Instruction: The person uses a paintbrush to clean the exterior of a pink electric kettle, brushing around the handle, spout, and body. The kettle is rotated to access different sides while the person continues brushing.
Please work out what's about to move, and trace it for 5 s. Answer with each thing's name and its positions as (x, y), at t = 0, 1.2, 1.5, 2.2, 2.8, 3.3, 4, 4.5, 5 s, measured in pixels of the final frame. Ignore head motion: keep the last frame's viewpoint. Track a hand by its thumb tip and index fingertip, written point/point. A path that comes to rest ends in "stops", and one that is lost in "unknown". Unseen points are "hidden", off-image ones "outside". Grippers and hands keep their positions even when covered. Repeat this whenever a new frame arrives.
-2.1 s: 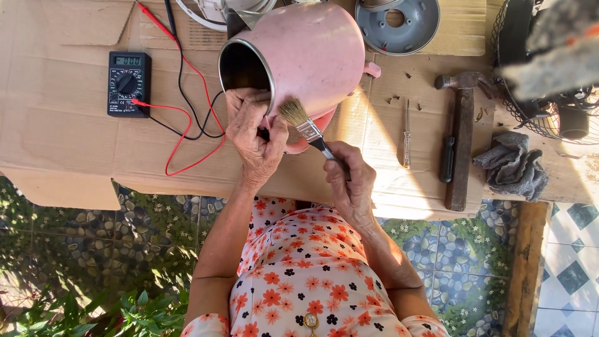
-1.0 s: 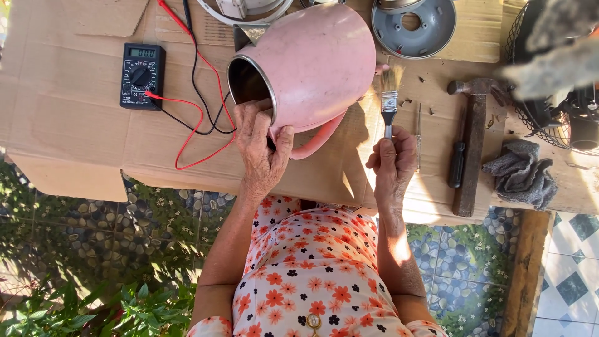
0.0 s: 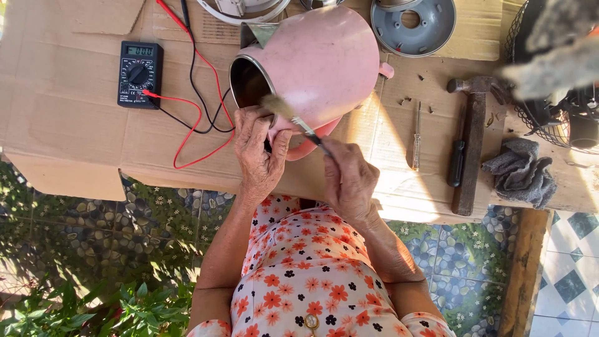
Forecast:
pink electric kettle: (308, 71) (303, 58) (296, 63) (310, 71) (310, 71) (312, 72) (306, 71) (311, 74) (318, 83)
black-handled paintbrush: (302, 126) (344, 99) (374, 75) (399, 65) (361, 56) (321, 117) (391, 87) (397, 73) (366, 81)
left hand: (290, 127)/(281, 129) (290, 128)/(286, 127) (281, 133)/(279, 131) (286, 141)/(286, 139) (277, 138)/(281, 139) (277, 140)/(284, 141) (281, 140)/(283, 140) (280, 144)/(286, 145) (302, 161)/(296, 154)
right hand: (334, 155)/(334, 140) (363, 134)/(358, 116) (381, 117)/(379, 100) (405, 111)/(407, 94) (401, 97)/(390, 79) (389, 134)/(357, 124) (412, 126)/(405, 109) (416, 118)/(408, 99) (404, 121)/(390, 99)

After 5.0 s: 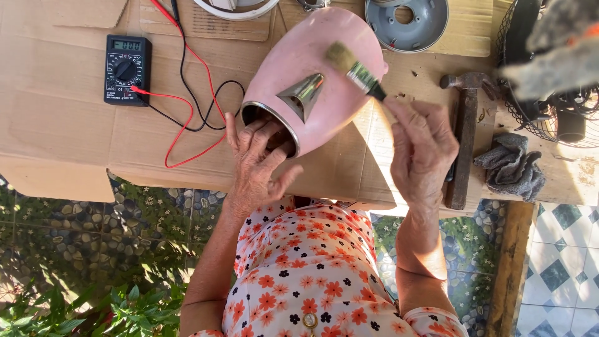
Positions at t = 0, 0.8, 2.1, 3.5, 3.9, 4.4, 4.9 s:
pink electric kettle: (314, 80) (318, 80) (291, 59) (291, 67) (298, 71) (301, 74) (304, 80)
black-handled paintbrush: (362, 78) (412, 29) (366, 27) (383, 77) (324, 120) (386, 80) (392, 84)
left hand: (299, 159)/(292, 152) (301, 160)/(290, 155) (302, 120)/(254, 47) (306, 137)/(235, 63) (310, 142)/(261, 68) (306, 152)/(255, 75) (308, 149)/(266, 84)
right hand: (401, 118)/(387, 96) (404, 77)/(412, 56) (365, 79)/(376, 55) (390, 109)/(381, 106) (353, 141)/(351, 123) (391, 117)/(386, 111) (394, 117)/(388, 109)

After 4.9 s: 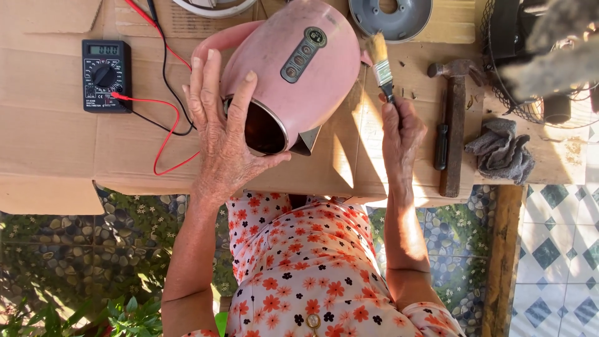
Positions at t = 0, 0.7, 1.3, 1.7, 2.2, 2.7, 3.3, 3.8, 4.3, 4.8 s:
pink electric kettle: (293, 73) (296, 74) (298, 75) (298, 77) (305, 84) (312, 95) (317, 101) (326, 102) (331, 100) (331, 103)
black-handled paintbrush: (383, 73) (371, 63) (354, 100) (361, 88) (397, 64) (388, 81) (316, 91) (327, 47) (355, 52) (381, 34)
left hand: (302, 144)/(254, 79) (288, 156)/(256, 80) (281, 155)/(237, 71) (289, 162)/(238, 76) (302, 155)/(250, 91) (314, 169)/(272, 108) (323, 172)/(287, 118) (330, 170)/(293, 118) (333, 162)/(274, 95) (329, 170)/(270, 92)
right hand: (386, 106)/(380, 98) (388, 97)/(385, 82) (386, 120)/(381, 104) (384, 115)/(380, 99) (409, 97)/(401, 90) (405, 116)/(400, 101) (361, 103)/(349, 80) (369, 49)/(388, 66) (403, 49)/(421, 64) (428, 31)/(444, 55)

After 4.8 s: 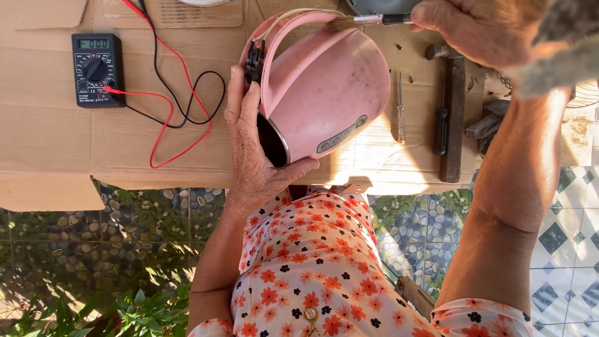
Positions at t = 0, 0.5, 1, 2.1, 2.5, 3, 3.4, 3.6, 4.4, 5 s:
pink electric kettle: (316, 92) (312, 93) (309, 93) (308, 93) (297, 87) (291, 77) stops
black-handled paintbrush: (369, 19) (383, 29) (380, 23) (395, 21) (417, 46) (388, 131) (394, 98) (371, 124) (375, 118) (338, 114)
left hand: (317, 160)/(253, 82) (311, 165)/(245, 90) (307, 164)/(234, 98) (307, 161)/(217, 97) (294, 151)/(202, 87) (282, 131)/(191, 69) (276, 121)/(188, 59) (272, 112)/(185, 53) (271, 107)/(186, 53) (270, 116)/(188, 55)
right hand: (417, 13)/(434, 37) (434, 15)/(454, 43) (419, 24)/(425, 41) (426, 34)/(425, 34) (449, 71)/(443, 71) (418, 143)/(416, 137) (417, 124)/(419, 110) (390, 147)/(388, 139) (398, 142)/(398, 130) (372, 135)/(374, 119)

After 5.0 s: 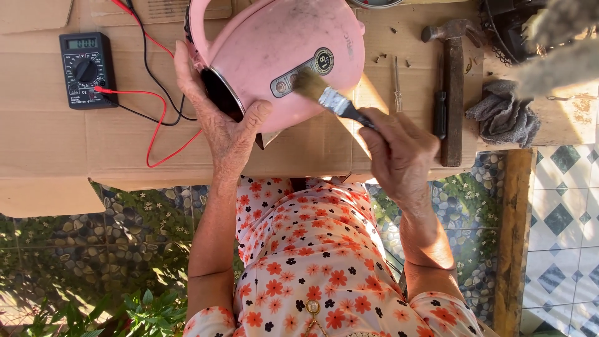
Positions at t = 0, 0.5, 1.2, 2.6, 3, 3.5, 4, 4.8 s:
pink electric kettle: (284, 60) (293, 64) (300, 67) (307, 73) stops
black-handled paintbrush: (335, 101) (356, 72) (295, 89) outside (299, 19) (302, 37) (314, 3) outside
left hand: (265, 105)/(177, 46) (293, 122)/(197, 58) (309, 135)/(218, 53) (311, 138)/(225, 66) (308, 141)/(225, 68) (312, 141)/(228, 66) stops
right hand: (371, 121)/(371, 104) (383, 103)/(384, 86) (335, 105)/(342, 87) outside/(424, 17) (351, 24)/outside (358, 45)/(338, 6) (373, 6)/(392, 8) (428, 3)/(454, 21)

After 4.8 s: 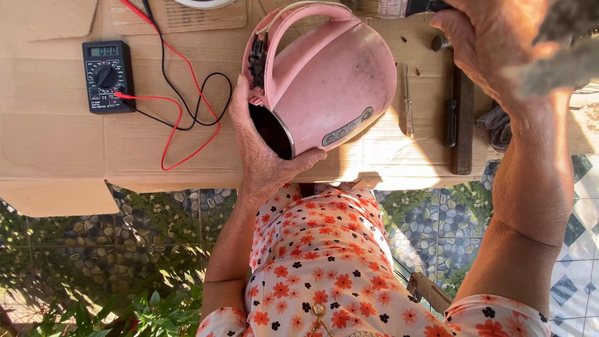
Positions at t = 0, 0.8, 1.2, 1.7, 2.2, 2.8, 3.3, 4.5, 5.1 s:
pink electric kettle: (323, 84) (323, 86) (323, 87) (327, 88) (328, 90) (323, 90) (328, 89) (306, 61) (311, 45)
black-handled paintbrush: (393, 7) (386, 14) (311, 41) (355, 33) (391, 26) (407, 25) (380, 13) (377, 5) (354, 5)
left hand: (322, 152)/(243, 78) (323, 153)/(245, 80) (326, 150)/(247, 80) (328, 151)/(250, 81) (327, 153)/(246, 81) (321, 157)/(241, 85) (327, 157)/(248, 80) (318, 111)/(223, 24) (352, 51)/outside
right hand: (438, 14)/(463, 32) (446, 14)/outside (392, 5)/(373, 20) unknown

